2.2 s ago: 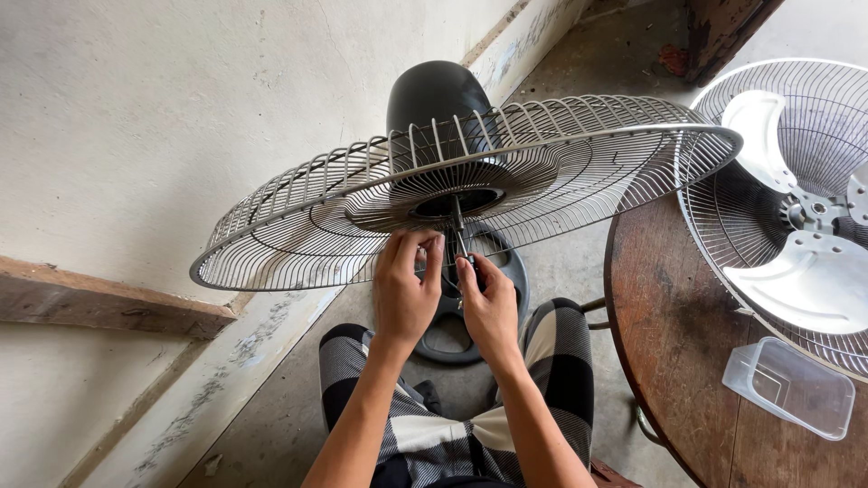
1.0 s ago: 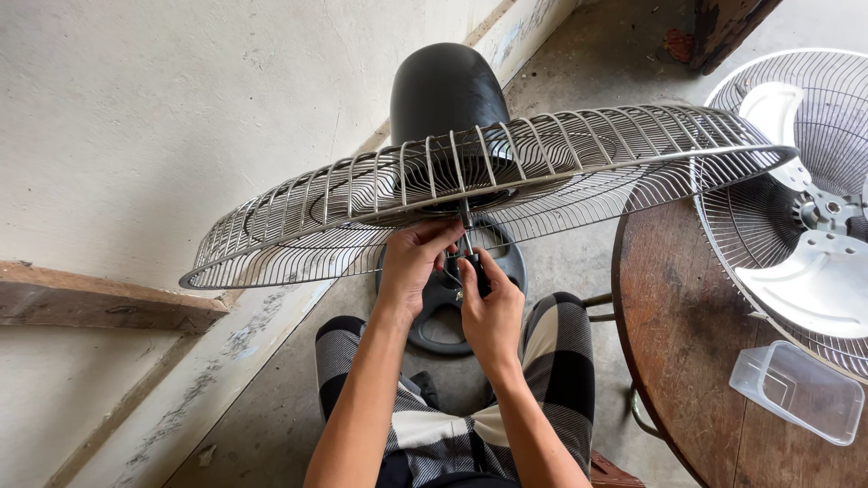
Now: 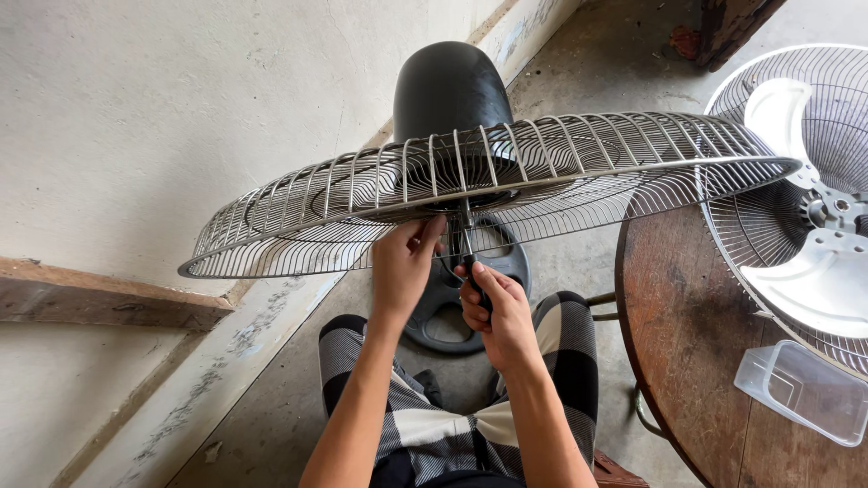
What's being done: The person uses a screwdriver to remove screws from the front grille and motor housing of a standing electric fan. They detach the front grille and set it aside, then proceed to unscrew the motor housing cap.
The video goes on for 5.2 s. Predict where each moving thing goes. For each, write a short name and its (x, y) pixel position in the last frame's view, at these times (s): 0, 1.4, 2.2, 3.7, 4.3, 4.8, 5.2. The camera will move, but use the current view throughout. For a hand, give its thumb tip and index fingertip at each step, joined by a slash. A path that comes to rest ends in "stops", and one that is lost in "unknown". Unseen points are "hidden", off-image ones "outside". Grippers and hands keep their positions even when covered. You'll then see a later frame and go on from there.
standing fan with wire rear grille: (464, 192) (467, 168) (467, 170) stops
left hand: (440, 226)/(441, 239) (409, 183)/(464, 161) (414, 185)/(462, 166) (419, 188)/(460, 169) stops
right hand: (480, 266)/(458, 273) (479, 258)/(458, 267) (472, 264)/(454, 269) (468, 266)/(463, 264) (467, 268)/(473, 256) (468, 265)/(478, 259) (484, 260)/(458, 264)

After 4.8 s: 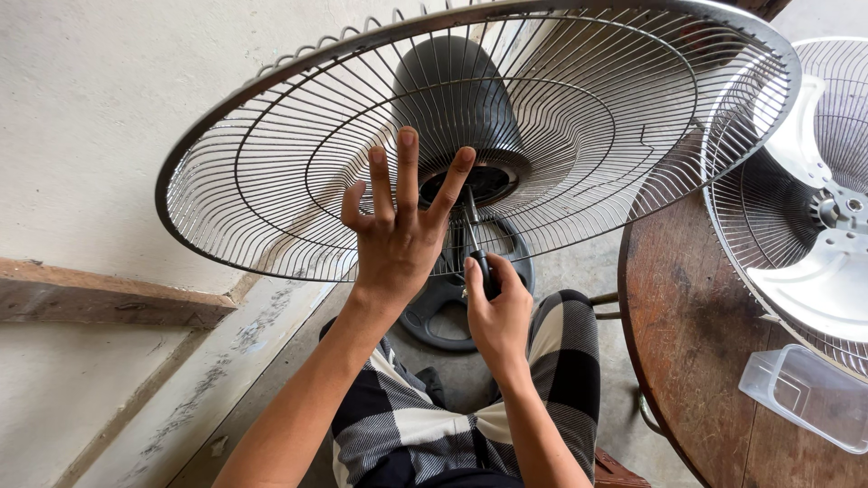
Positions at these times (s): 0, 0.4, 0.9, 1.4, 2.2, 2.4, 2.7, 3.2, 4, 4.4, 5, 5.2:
left hand: (421, 191)/(460, 167) (422, 187)/(464, 169) (432, 189)/(459, 168) (427, 186)/(461, 165) (439, 190)/(458, 163) stops
right hand: (470, 262)/(481, 256) (486, 257)/(460, 260) (483, 255)/(459, 256) (479, 256)/(459, 254) (474, 257)/(462, 251) (472, 258)/(463, 250) (470, 258)/(464, 249) (470, 262)/(480, 246) (480, 253)/(456, 253) stops

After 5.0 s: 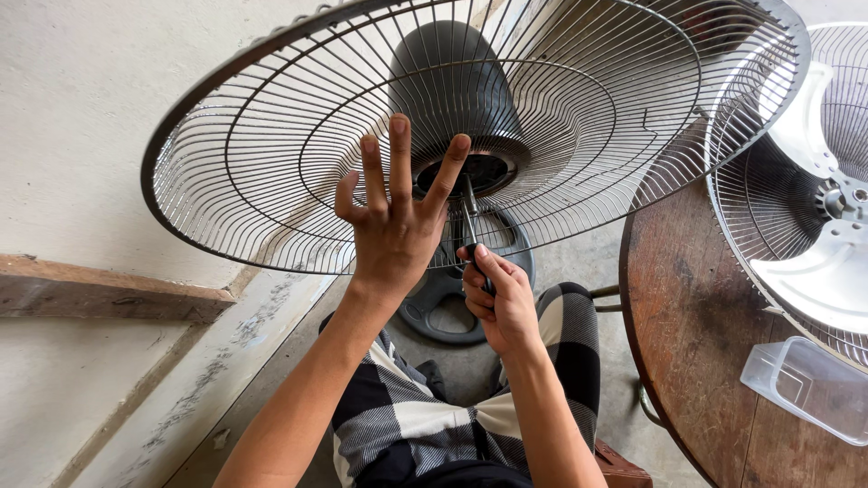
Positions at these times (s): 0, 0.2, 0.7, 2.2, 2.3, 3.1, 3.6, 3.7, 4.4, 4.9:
right hand: (483, 247)/(460, 255) (481, 249)/(459, 254) (476, 251)/(457, 254) (465, 255)/(467, 254) (462, 255)/(466, 256) (458, 255)/(470, 255) (477, 253)/(453, 264) (476, 253)/(455, 265) (473, 254)/(458, 260) (480, 256)/(465, 258)

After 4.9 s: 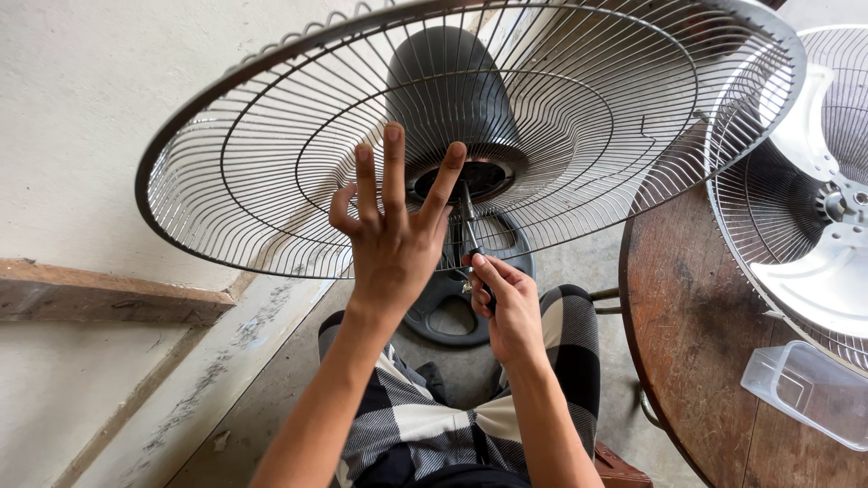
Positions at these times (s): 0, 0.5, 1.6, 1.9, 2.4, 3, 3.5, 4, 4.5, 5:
left hand: (441, 192)/(454, 161) (467, 228)/(446, 179) (426, 212)/(425, 172) (434, 206)/(483, 162) (446, 198)/(493, 157) (417, 181)/(471, 160) (433, 192)/(443, 169) (443, 205)/(458, 184) (406, 190)/(467, 181) (401, 194)/(469, 177)

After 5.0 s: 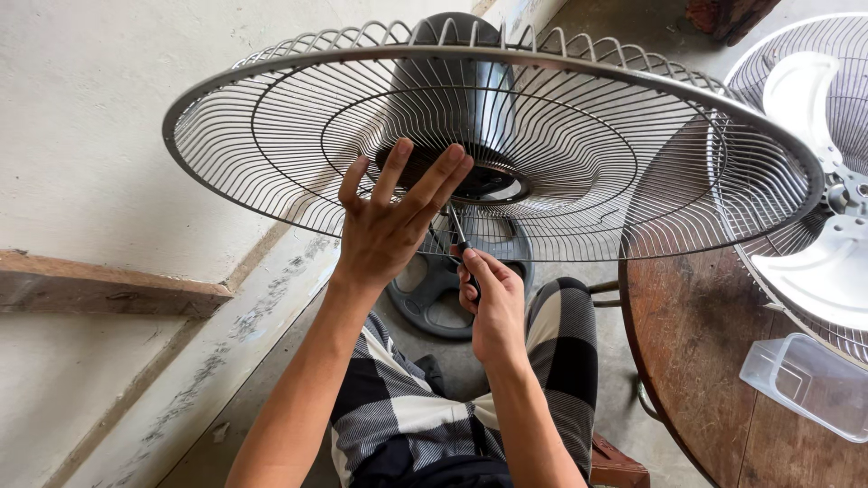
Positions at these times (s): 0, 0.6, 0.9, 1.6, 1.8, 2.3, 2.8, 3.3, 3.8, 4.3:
black-handled screwdriver: (462, 249) (460, 249) (460, 250) (460, 244) (462, 243) (461, 240) (457, 240) (462, 237) (505, 244) (528, 234)
standing fan with wire rear grille: (465, 165) (461, 173) (462, 173) (457, 181) (456, 183) (440, 188) (409, 198) (413, 195) (427, 195) (431, 193)
left hand: (398, 183)/(467, 166) (429, 190)/(438, 171) (433, 190)/(430, 166) (438, 196)/(438, 172) (415, 189)/(423, 166) (380, 205)/(359, 164) (333, 180)/(258, 145) (318, 144)/(285, 89) (322, 165)/(272, 106) (329, 195)/(263, 155)
right hand: (470, 253)/(454, 251) (468, 253)/(452, 251) (468, 254)/(452, 250) (466, 249)/(455, 251) (467, 247)/(455, 242) (466, 246)/(455, 240) (461, 245)/(449, 239) (464, 245)/(457, 240) (497, 261)/(501, 247) (520, 244)/(525, 228)

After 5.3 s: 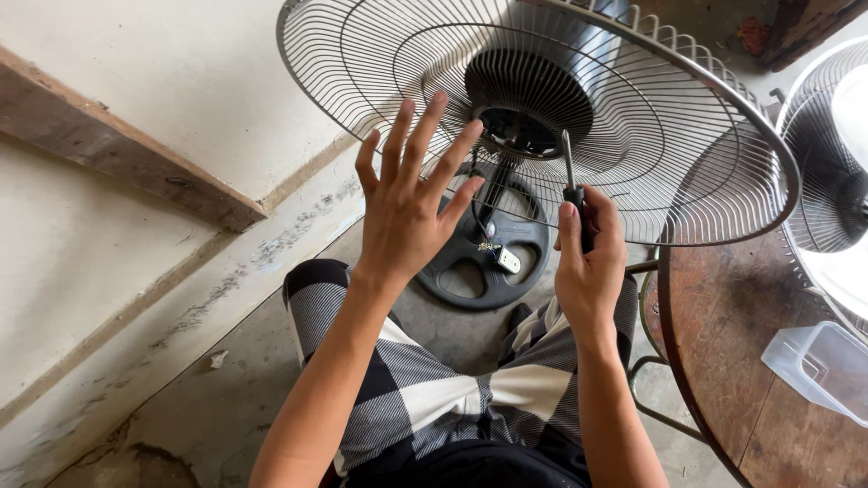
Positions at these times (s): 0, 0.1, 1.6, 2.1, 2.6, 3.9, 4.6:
black-handled screwdriver: (574, 197) (564, 199) (468, 287) (484, 300) (482, 296) (455, 268) (441, 262)
standing fan with wire rear grille: (526, 122) (526, 122) (526, 122) (526, 122) (526, 122) (474, 196) (479, 191)
left hand: (480, 182)/(475, 130) (478, 191)/(472, 141) (416, 275)/(418, 269) (436, 282)/(434, 279) (458, 312)/(451, 303) (440, 300)/(434, 292) (432, 289)/(433, 285)
right hand: (566, 208)/(570, 194) (557, 212)/(561, 197) (468, 293)/(469, 293) (477, 306)/(480, 307) (478, 303)/(478, 302) (451, 268)/(445, 266) (433, 266)/(436, 269)

